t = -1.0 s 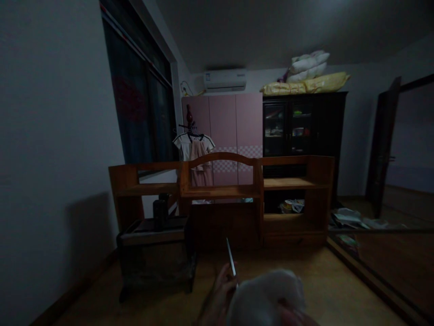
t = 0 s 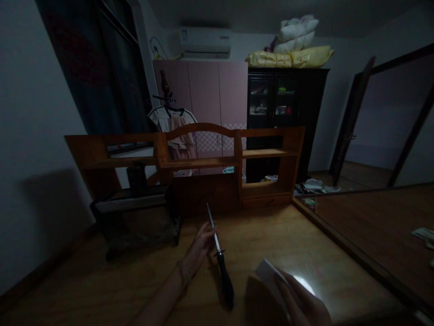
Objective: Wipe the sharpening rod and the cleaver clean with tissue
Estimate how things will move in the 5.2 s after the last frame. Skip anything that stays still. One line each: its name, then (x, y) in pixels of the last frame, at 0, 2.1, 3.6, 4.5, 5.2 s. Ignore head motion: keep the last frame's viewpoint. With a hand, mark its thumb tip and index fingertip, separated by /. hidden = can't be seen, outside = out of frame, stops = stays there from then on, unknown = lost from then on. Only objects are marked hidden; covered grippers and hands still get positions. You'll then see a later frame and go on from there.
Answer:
white tissue: hidden (227, 296) (236, 261) (218, 283) (218, 285)
left hand: (217, 231)/(216, 224) (215, 231)/(217, 222) (214, 228)/(216, 221) (211, 226)/(214, 218) (206, 220)/(208, 226)

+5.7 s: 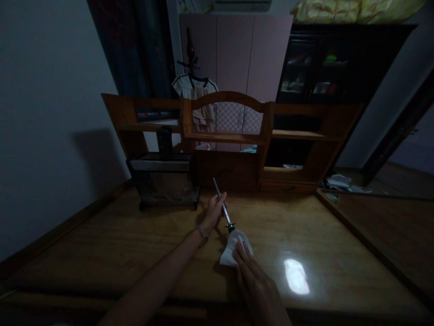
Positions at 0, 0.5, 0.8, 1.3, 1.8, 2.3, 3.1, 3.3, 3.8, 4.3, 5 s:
white tissue: (235, 248) (236, 249) (237, 249) (233, 242) (244, 266) (242, 231) (237, 248) (239, 256) (244, 242) (230, 242) (231, 268)
left hand: (226, 193)/(226, 202) (228, 194)/(228, 201) (229, 196)/(231, 201) (228, 195)/(230, 201) (230, 196)/(231, 199) (234, 199)/(233, 195) (233, 199)/(231, 191) (233, 198)/(232, 190) (235, 200)/(233, 191) stops
right hand: (242, 271)/(233, 250) (244, 273)/(234, 250) (245, 273)/(235, 250) (241, 262)/(227, 243) (255, 286)/(243, 270) (252, 249)/(246, 231) (246, 273)/(236, 253) (248, 281)/(236, 260) (251, 265)/(243, 244) (237, 264)/(228, 245) (243, 291)/(229, 273)

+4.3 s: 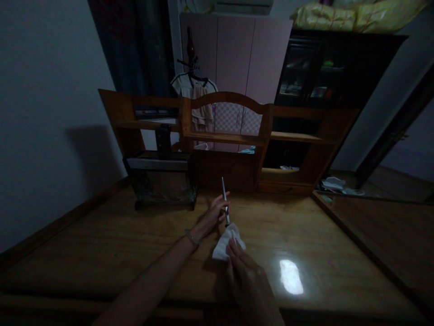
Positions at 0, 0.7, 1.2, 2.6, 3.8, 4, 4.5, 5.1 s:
white tissue: (227, 243) (227, 269) (248, 239) (253, 256) (240, 229) (239, 230) (243, 228) (249, 233)
left hand: (229, 202)/(230, 193) (229, 201)/(231, 195) (227, 197)/(232, 198) (228, 198)/(227, 200) (232, 201)/(233, 202) (233, 201)/(233, 202) (234, 202)/(233, 202) (235, 205)/(237, 200)
right hand: (234, 265)/(225, 245) (239, 292)/(225, 274) (260, 266)/(254, 246) (267, 259)/(262, 248) (242, 234)/(239, 230) (244, 232)/(240, 229) (251, 228)/(245, 226) (257, 229)/(252, 232)

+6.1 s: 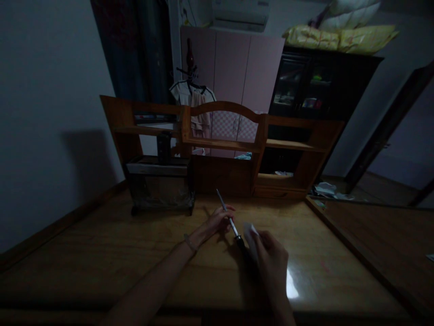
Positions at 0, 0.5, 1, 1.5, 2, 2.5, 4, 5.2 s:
sharpening rod with black handle: (235, 230) (234, 226) (232, 226) (237, 230) (242, 229) (240, 226) (242, 230) (228, 209)
white tissue: (250, 238) (244, 238) (236, 239) (258, 242) (260, 240) (246, 237) hidden (241, 233)
left hand: (233, 215)/(234, 209) (232, 215)/(232, 209) (231, 215)/(232, 210) (233, 217)/(231, 206) (236, 217)/(229, 201) (235, 216)/(227, 198) (236, 218)/(230, 200) (236, 215)/(227, 196)
right hand: (256, 234)/(252, 238) (252, 234)/(243, 234) (243, 237)/(235, 236) (264, 234)/(259, 234) (268, 234)/(261, 231) (251, 239)/(246, 234) unknown

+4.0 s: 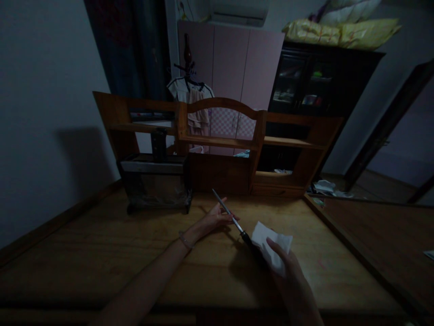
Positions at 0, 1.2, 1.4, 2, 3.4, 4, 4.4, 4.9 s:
sharpening rod with black handle: (239, 228) (226, 207) (226, 207) (230, 214) (236, 232) (237, 232) (236, 233) (227, 213)
white tissue: hidden (238, 231) (237, 228) (245, 230) (282, 246) (281, 246) (249, 232) (238, 238)
left hand: (233, 216)/(227, 198) (233, 213)/(224, 194) (233, 212)/(225, 194) (234, 214)/(226, 196) (231, 218)/(231, 208) stops

